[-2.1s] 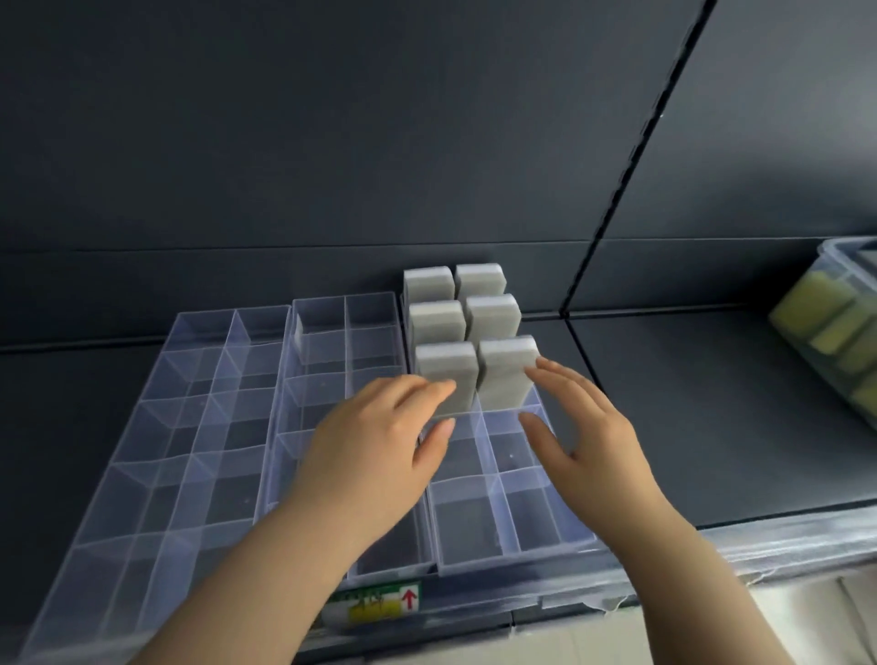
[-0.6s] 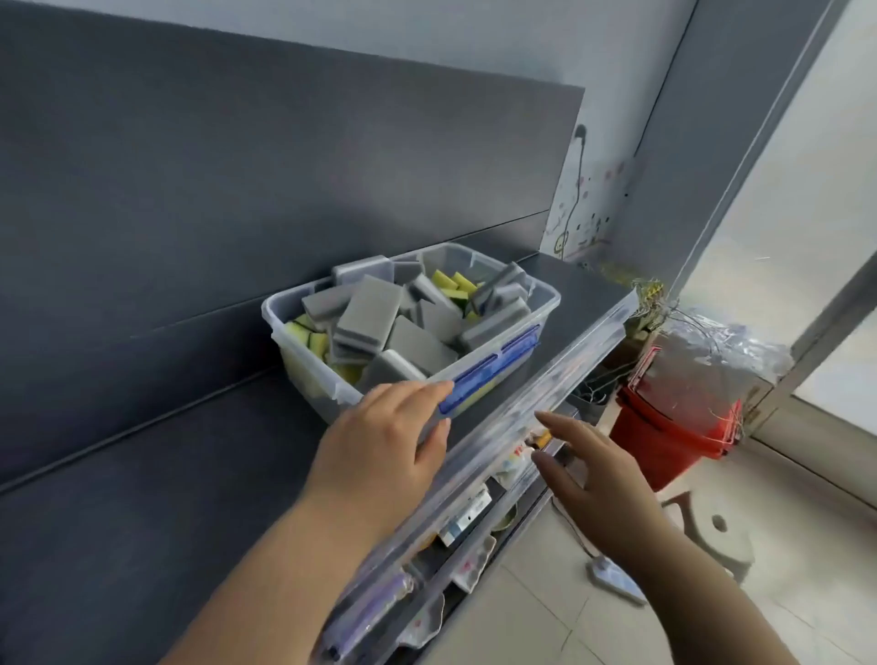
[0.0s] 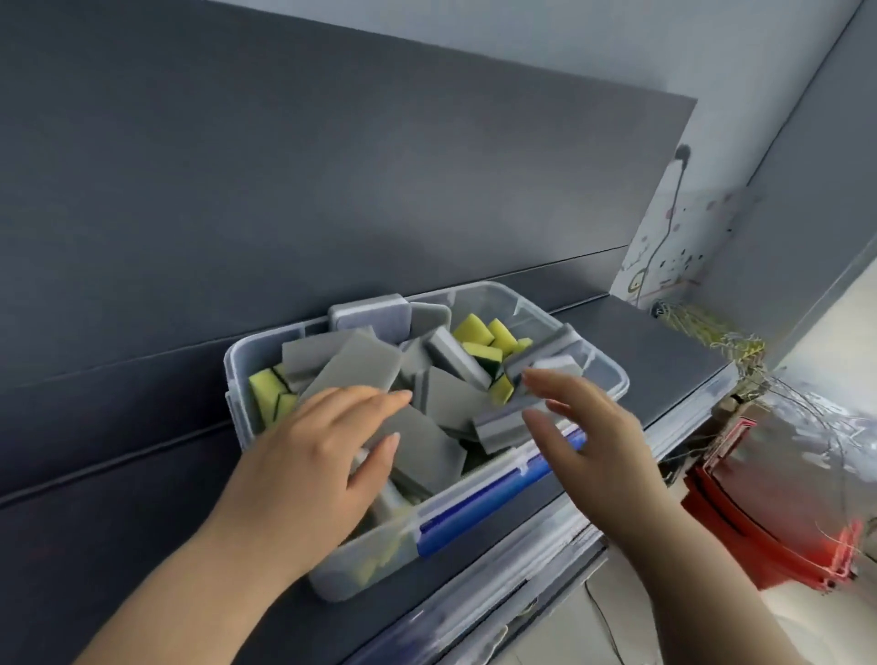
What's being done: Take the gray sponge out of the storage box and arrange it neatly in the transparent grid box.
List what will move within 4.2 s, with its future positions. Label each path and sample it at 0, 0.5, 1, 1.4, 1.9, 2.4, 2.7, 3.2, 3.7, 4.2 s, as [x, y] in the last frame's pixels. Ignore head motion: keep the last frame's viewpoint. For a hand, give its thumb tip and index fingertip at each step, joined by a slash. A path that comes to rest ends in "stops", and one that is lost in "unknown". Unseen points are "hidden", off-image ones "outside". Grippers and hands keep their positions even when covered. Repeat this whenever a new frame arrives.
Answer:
gray sponge with white layer: [370, 318] [370, 318] [379, 307] [465, 333] [457, 311] [378, 351] [302, 380] [286, 359] [424, 292] [412, 341]
gray sponge with white layer: [354, 376] [354, 376] [354, 376] [354, 376] [354, 376] [354, 376] [375, 381] [387, 352] [492, 300] [480, 307]
left hand: [392, 436]/[404, 397] [379, 416]/[374, 374] [372, 405]/[346, 348] [388, 379]/[381, 376] [441, 312]/[408, 273] [389, 305]/[341, 277] [308, 356]/[295, 308] [279, 393]/[280, 285] [434, 301]/[408, 238] [445, 340]/[405, 274]
right hand: [526, 415]/[514, 370] [438, 286]/[416, 264] [401, 319]/[393, 290] [490, 363]/[479, 334] [464, 313]/[468, 283] [399, 297]/[394, 271] [360, 371]/[355, 333] [397, 352]/[396, 327] [496, 307]/[503, 269] [489, 325]/[476, 268]

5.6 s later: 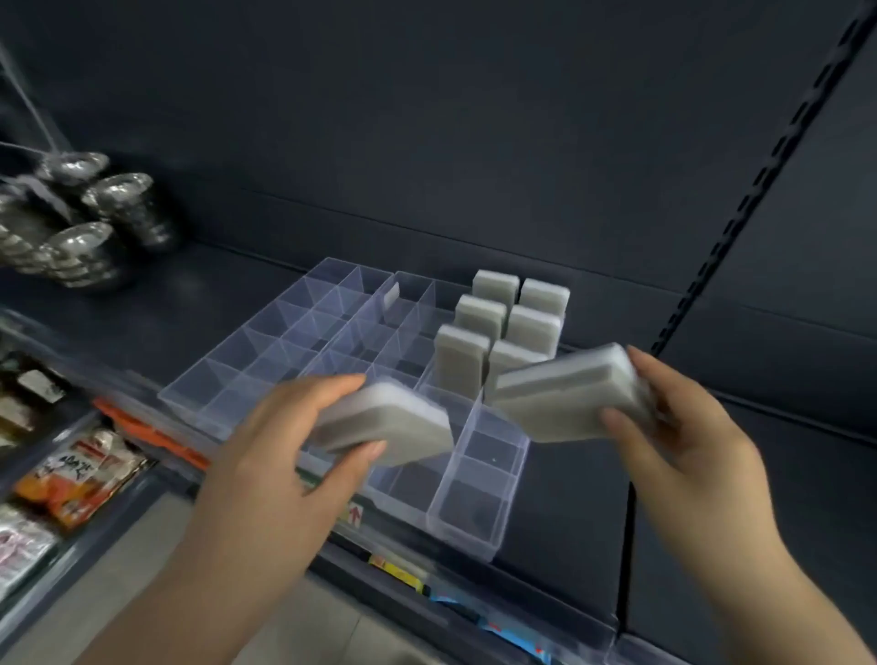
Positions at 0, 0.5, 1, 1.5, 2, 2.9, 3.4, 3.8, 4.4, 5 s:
gray sponge with white layer: [384, 424] [403, 339] [406, 331] [422, 354] [438, 404] [442, 409] [441, 408] [440, 406] [431, 407] [431, 407]
gray sponge with white layer: [570, 396] [512, 384] [491, 405] [492, 414] [493, 419] [492, 412] [495, 421] [493, 420] [484, 427] [484, 427]
left hand: [384, 452]/[373, 375] [411, 348]/[404, 292] [404, 338]/[428, 295] [428, 365]/[443, 323] [434, 415]/[458, 375] [437, 410]/[452, 377] [441, 403]/[455, 369] [447, 406]/[469, 356] [277, 440]/[316, 384] outside
right hand: [604, 418]/[622, 350] [534, 413]/[523, 348] [500, 430]/[490, 375] [500, 432]/[494, 385] [502, 439]/[497, 396] [514, 415]/[499, 373] [519, 420]/[500, 380] [506, 418]/[502, 368] [378, 495]/[420, 426] outside

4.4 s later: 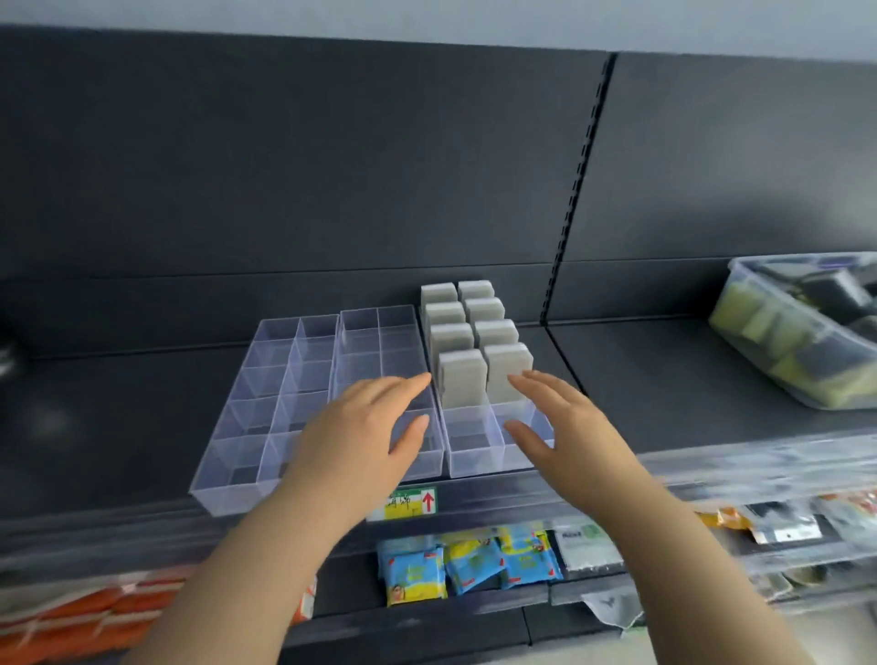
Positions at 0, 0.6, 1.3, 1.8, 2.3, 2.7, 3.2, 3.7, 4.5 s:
left hand: [424, 414]/[429, 366] [651, 560]/[658, 502] outside outside outside outside outside outside outside
right hand: [504, 419]/[505, 366] [728, 584]/[744, 524] outside outside outside outside outside outside outside

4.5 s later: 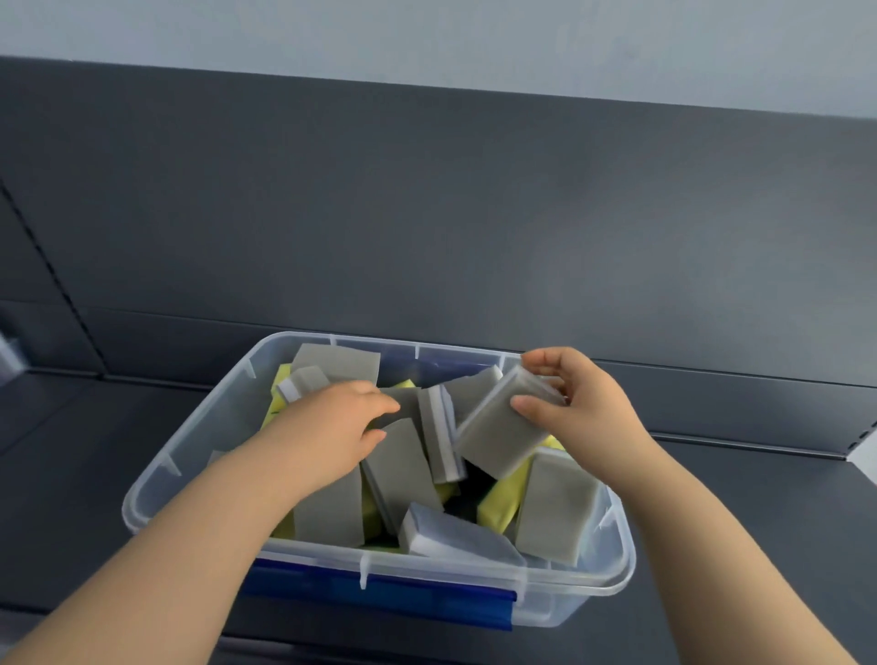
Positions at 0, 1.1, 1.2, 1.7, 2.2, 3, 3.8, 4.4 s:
gray sponge with white layer: [510, 421] [531, 387] [537, 384] [543, 403] [346, 429] outside outside outside
gray sponge with white layer: [400, 470] [431, 424] [435, 422] [445, 417] [209, 430] outside outside outside
left hand: [390, 418]/[408, 389] [428, 437]/[420, 400] [436, 429]/[425, 394] [455, 416]/[458, 372] [215, 461]/[195, 364] outside outside outside
right hand: [512, 396]/[524, 361] [543, 402]/[540, 353] [547, 402]/[545, 353] [549, 425]/[579, 382] [366, 460]/[401, 388] outside outside outside

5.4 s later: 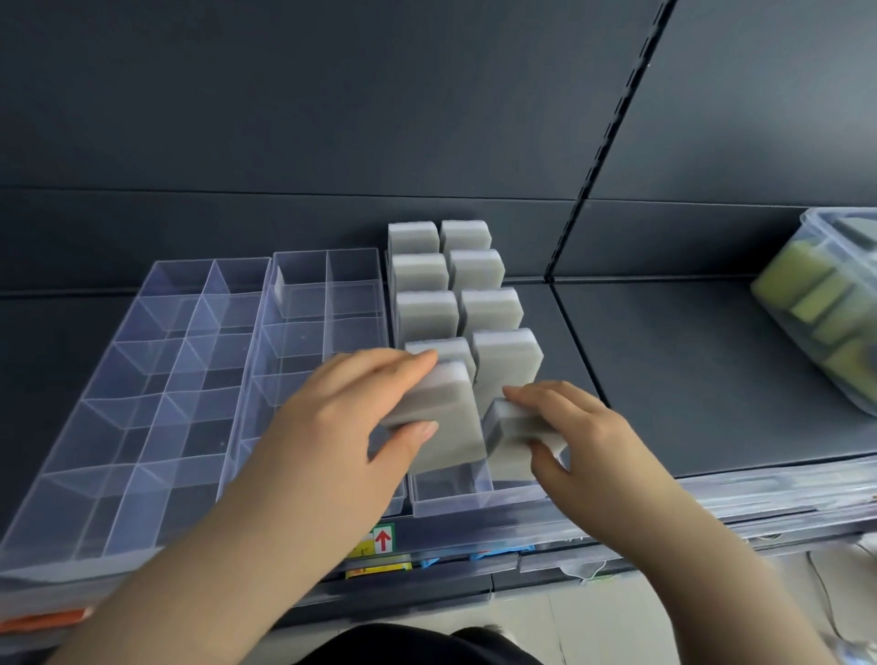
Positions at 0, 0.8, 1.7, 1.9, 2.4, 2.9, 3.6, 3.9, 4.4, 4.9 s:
gray sponge with white layer: [521, 437] [522, 441] [513, 419] stops
gray sponge with white layer: [438, 417] [459, 450] [461, 459] stops
left hand: [430, 431]/[434, 360] [452, 460]/[465, 399] [499, 426]/[502, 352] [576, 368]/[573, 300] outside outside outside outside outside outside
right hand: [533, 443]/[498, 390] [541, 440]/[498, 398] [560, 412]/[520, 352] [657, 374]/[641, 308] outside outside outside outside outside outside

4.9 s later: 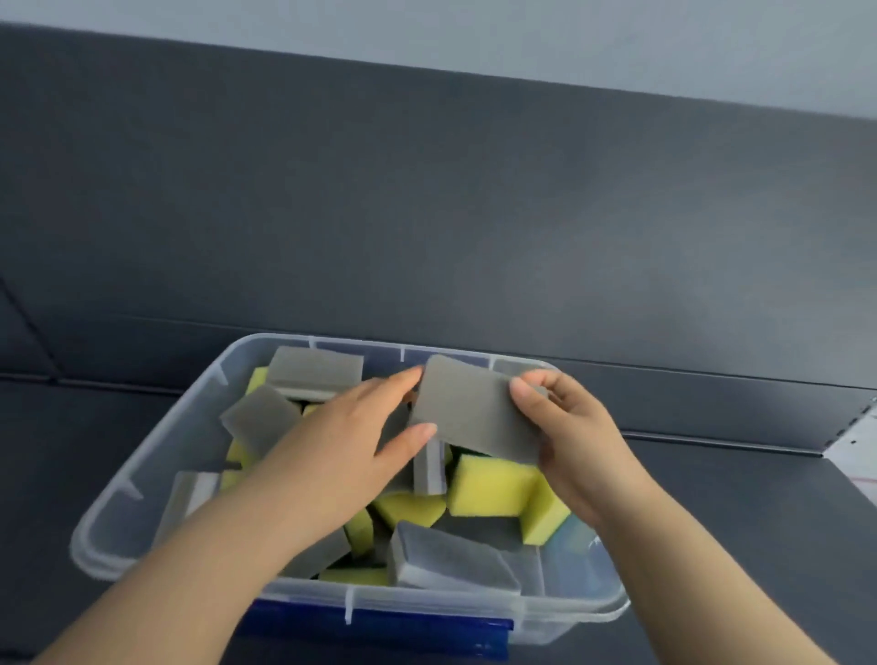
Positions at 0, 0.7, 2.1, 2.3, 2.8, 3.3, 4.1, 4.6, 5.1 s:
gray sponge with white layer: [478, 409] [547, 459] [520, 457] [504, 459] [268, 447] outside outside outside outside
gray sponge with white layer: [429, 468] [439, 447] [439, 435] [429, 442] [57, 453] outside outside outside outside
left hand: [434, 424]/[430, 347] [460, 432]/[435, 394] [465, 501]/[434, 400] [449, 471]/[425, 414] [114, 469]/[91, 387] outside outside outside outside
right hand: [514, 389]/[513, 386] [529, 457]/[564, 382] [518, 445]/[553, 419] [500, 449]/[535, 420] [258, 456]/[282, 403] outside outside outside outside

